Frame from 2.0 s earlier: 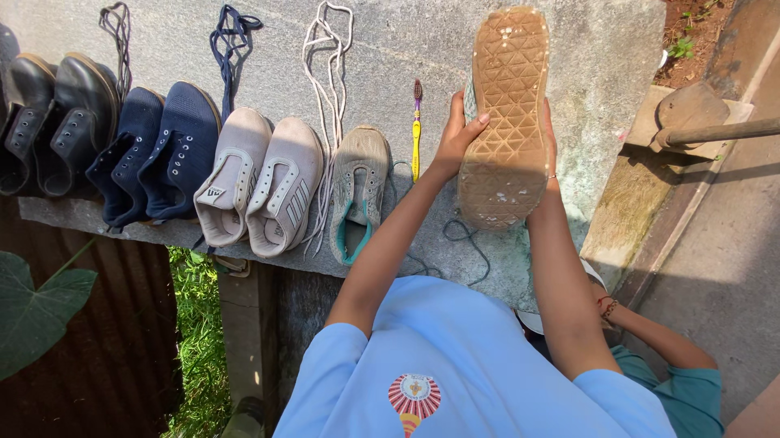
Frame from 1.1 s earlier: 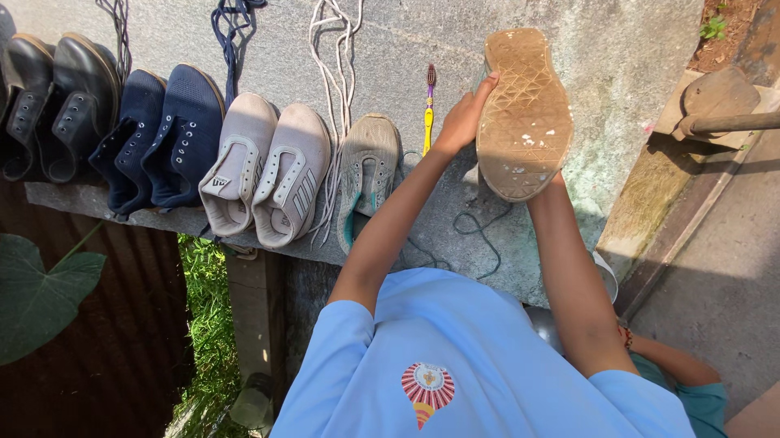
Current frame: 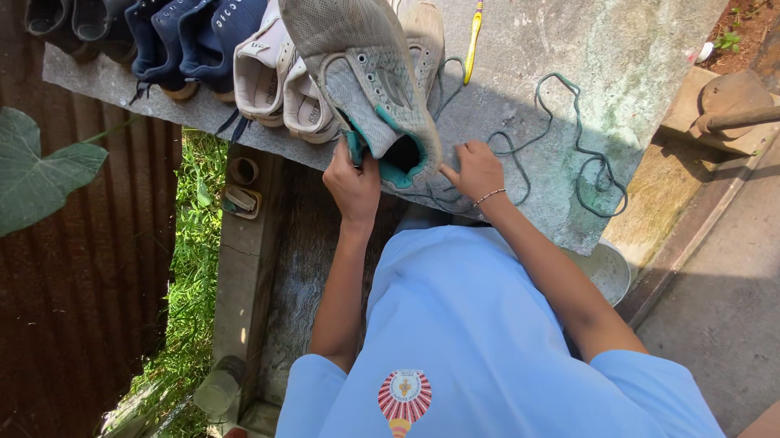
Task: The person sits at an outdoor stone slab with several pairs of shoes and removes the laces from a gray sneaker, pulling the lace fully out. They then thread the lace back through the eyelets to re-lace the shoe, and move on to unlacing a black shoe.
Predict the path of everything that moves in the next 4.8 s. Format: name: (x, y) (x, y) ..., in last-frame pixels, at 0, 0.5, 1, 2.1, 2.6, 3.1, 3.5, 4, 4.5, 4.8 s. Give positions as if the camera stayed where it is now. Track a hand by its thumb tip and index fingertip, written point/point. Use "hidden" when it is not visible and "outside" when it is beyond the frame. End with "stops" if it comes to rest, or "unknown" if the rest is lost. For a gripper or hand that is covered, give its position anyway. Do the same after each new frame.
gray sneaker with teal lining: (366, 85) (356, 130) (408, 135) (500, 137) (476, 127) (467, 114) (494, 92) (464, 97) stops
yellow and purple toothbrush: (473, 43) (473, 43) (473, 43) (473, 43) (505, 3) (548, 125) outside (610, 41) stops
teal-gray shoelaces: (542, 140) (519, 131) (545, 143) (624, 150) (606, 121) (606, 121) (606, 121) (654, 140) outside outside
left hand: (370, 145)/(359, 135) (352, 185)/(346, 175) (389, 182)/(385, 166) (459, 152)/(456, 147) (441, 151)/(436, 149) (429, 146)/(429, 123) (466, 146)/(468, 108) (602, 163)/(614, 110) outside/(749, 182) (578, 100)/(548, 130)
right hand: (440, 167)/(459, 150) (460, 145)/(468, 143) (522, 146)/(531, 140) (640, 98)/(653, 100) (494, 43)/(516, 45) (571, 123)/(574, 130) (643, 34)/(639, 57) (681, 102)/(684, 78) outside unknown

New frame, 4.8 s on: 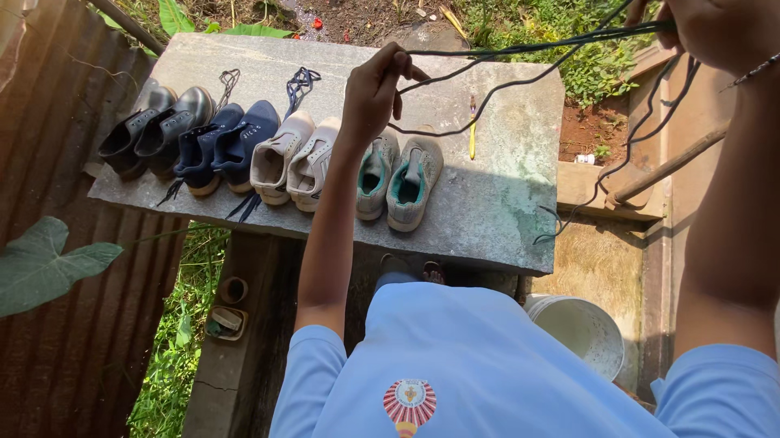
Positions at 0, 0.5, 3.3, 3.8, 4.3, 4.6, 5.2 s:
teal-gray shoelaces: (536, 46) (374, 34) (333, 23) (398, 61) (467, 119) (467, 144) (460, 150)
left hand: (400, 54)/(406, 77) (228, 41)/(252, 54) unknown
right hand: (628, 5)/(626, 20) outside/(616, 1) outside (448, 24)/(433, 4) (471, 163)/(461, 173) (466, 195)/(459, 203) (440, 217)/(461, 200)

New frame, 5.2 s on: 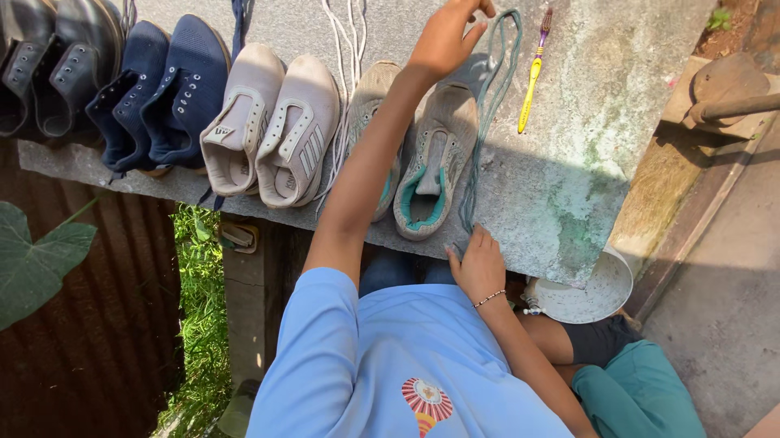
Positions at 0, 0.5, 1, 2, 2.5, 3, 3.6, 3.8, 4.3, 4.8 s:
gray sneaker with teal lining: (435, 161) (435, 161) (435, 161) (435, 161) (471, 152) (480, 158) (492, 173) (482, 175) stops
gray sneaker with teal lining: (369, 116) (369, 116) (369, 116) (369, 116) (410, 147) (422, 143) (423, 168) (398, 166) stops
teal-gray shoelaces: (487, 122) (498, 74) stops
off-white sneaker: (241, 119) (241, 119) (241, 119) (241, 119) (241, 119) (241, 119) (241, 119) (233, 120) (239, 113) (271, 121)
off-white sneaker: (297, 131) (297, 131) (297, 131) (297, 131) (297, 131) (297, 131) (297, 131) (299, 134) (303, 132) (335, 138)
white shoelaces: (345, 79) (345, 79) (345, 79) (345, 79) (345, 79) (345, 79) (345, 79) (345, 79) (310, 99) (349, 116)
left hand: (484, 31)/(483, 20) (261, 213)/(266, 210) (206, 242)/(210, 242) (128, 207)/(108, 192) (330, 225)/(326, 197) (419, 207)/(401, 146) (305, 171)/(270, 142) (269, 174)/(237, 167) (265, 168)/(254, 169) (304, 174)/(291, 177)
right hand: (449, 251)/(479, 224) (396, 281)/(432, 256) (334, 321)/(370, 296) (288, 251)/(294, 212) (406, 186)/(471, 186) (427, 194)/(466, 179) (438, 201)/(481, 193) (331, 156)/(355, 152) (336, 151)/(345, 150) (371, 179)/(389, 174)

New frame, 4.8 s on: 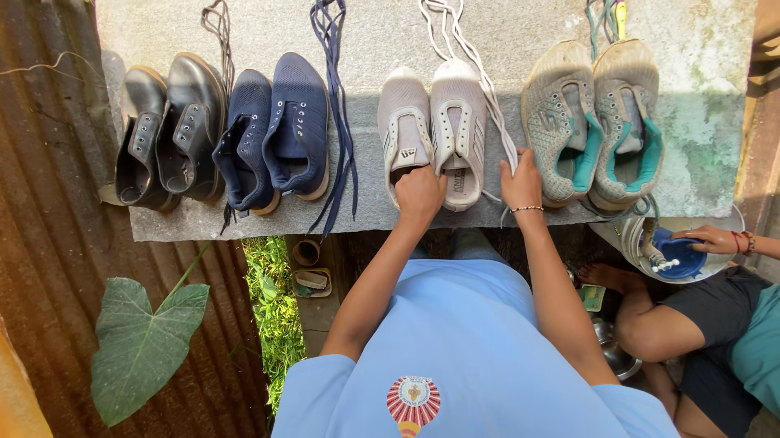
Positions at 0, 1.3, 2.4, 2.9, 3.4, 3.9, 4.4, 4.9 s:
gray sneaker with teal lining: (626, 125) (626, 125) (626, 125) (626, 125) (626, 125) (616, 102) (641, 107) (641, 107)
gray sneaker with teal lining: (562, 122) (562, 122) (562, 122) (562, 122) (562, 122) (541, 110) (576, 107) (576, 107)
teal-gray shoelaces: (600, 24) (634, 193) (638, 159) (679, 105) (694, 87) stops
off-white sneaker: (406, 131) (391, 140) (391, 140) (391, 140) (391, 140) (391, 140) (391, 140) (418, 149)
off-white sneaker: (458, 134) (439, 125) (439, 125) (439, 125) (439, 125) (439, 125) (445, 122) (469, 142)
white shoelaces: (490, 103) (501, 69) stops
right hand: (503, 161)/(518, 152) (633, 198)/(653, 176) (677, 222)/(675, 192) (692, 195)/(702, 187) (657, 179)/(702, 147) (607, 181)/(614, 168) (560, 177)/(583, 156) (489, 172)/(469, 130)

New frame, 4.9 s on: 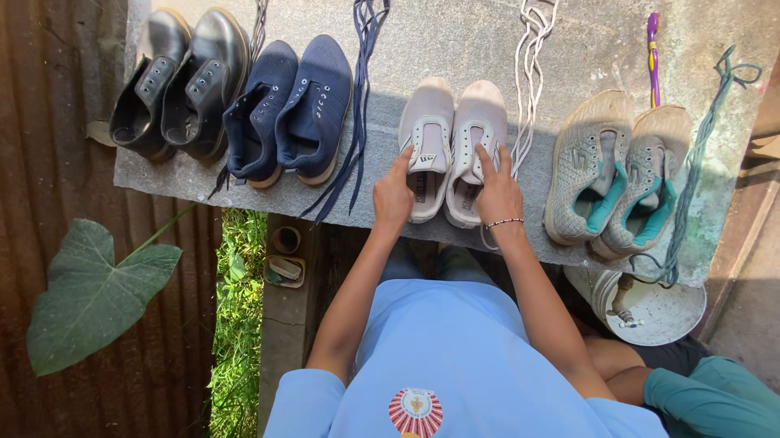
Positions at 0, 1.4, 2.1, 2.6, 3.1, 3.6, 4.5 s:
off-white sneaker: (425, 148) (430, 110) (444, 123) (422, 113) stops
off-white sneaker: (477, 152) (489, 132) (497, 126) (454, 117) stops
white shoelaces: (529, 103) (529, 122) (539, 60) stops
navy sneaker: (260, 113) (260, 113) (260, 113) (260, 113) (260, 113) (260, 113) (285, 111)
navy sneaker: (313, 108) (313, 108) (313, 108) (313, 108) (313, 108) (313, 108) (327, 96)
navy shoelaces: (358, 116) (358, 116) (358, 116) (358, 116) (359, 101) (386, 104) (399, 50)
left hand: (402, 181)/(409, 143) (522, 52)/(498, 24) (424, 167)/(430, 118) (335, 155)/(317, 170) (339, 182)/(335, 183) (367, 190)/(351, 184) (297, 167)/(295, 162)
right hand: (489, 185)/(479, 141) (509, 170)/(538, 153) (513, 172)/(514, 132) (354, 113)/(364, 105) (362, 12)/(372, 15) (385, 13)/(405, 2) (347, 111)/(334, 80)

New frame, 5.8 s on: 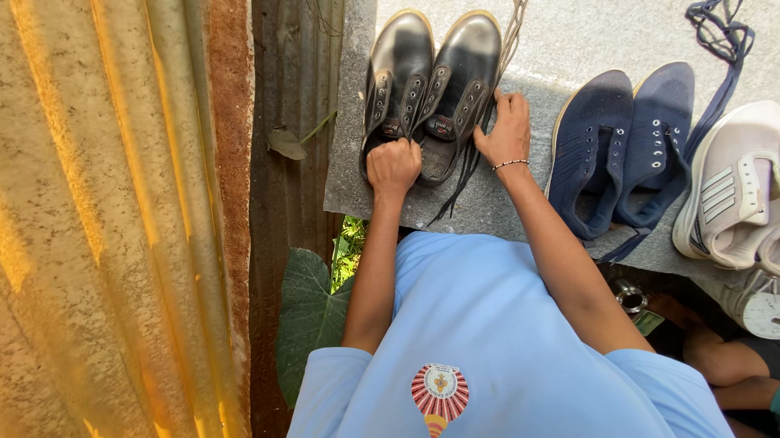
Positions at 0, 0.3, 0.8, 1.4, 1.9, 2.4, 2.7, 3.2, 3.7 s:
black leather shoe: (395, 91) (402, 100) (419, 121) (422, 126) (430, 124) stops
black leather shoe: (458, 97) (464, 105) (480, 114) (483, 122) (492, 115) (500, 89) stops
black shoelaces: (487, 116) (503, 115) (526, 113) (529, 158) (541, 121) (571, 60) (589, 71) (625, 37) (662, 190)
left hand: (412, 140)/(405, 153) (422, 147)/(414, 161) (456, 164)/(449, 176) (455, 168)/(449, 181) (478, 162)/(455, 183) (570, 92)/(571, 58) (566, 80)/(593, 48) (556, 108)/(564, 92) (547, 196)/(600, 207)
right hand: (481, 126)/(497, 96) (510, 116)/(514, 111) (523, 161)/(528, 132) (533, 242)/(522, 234) (559, 40)/(567, 44) outside outside outside outside

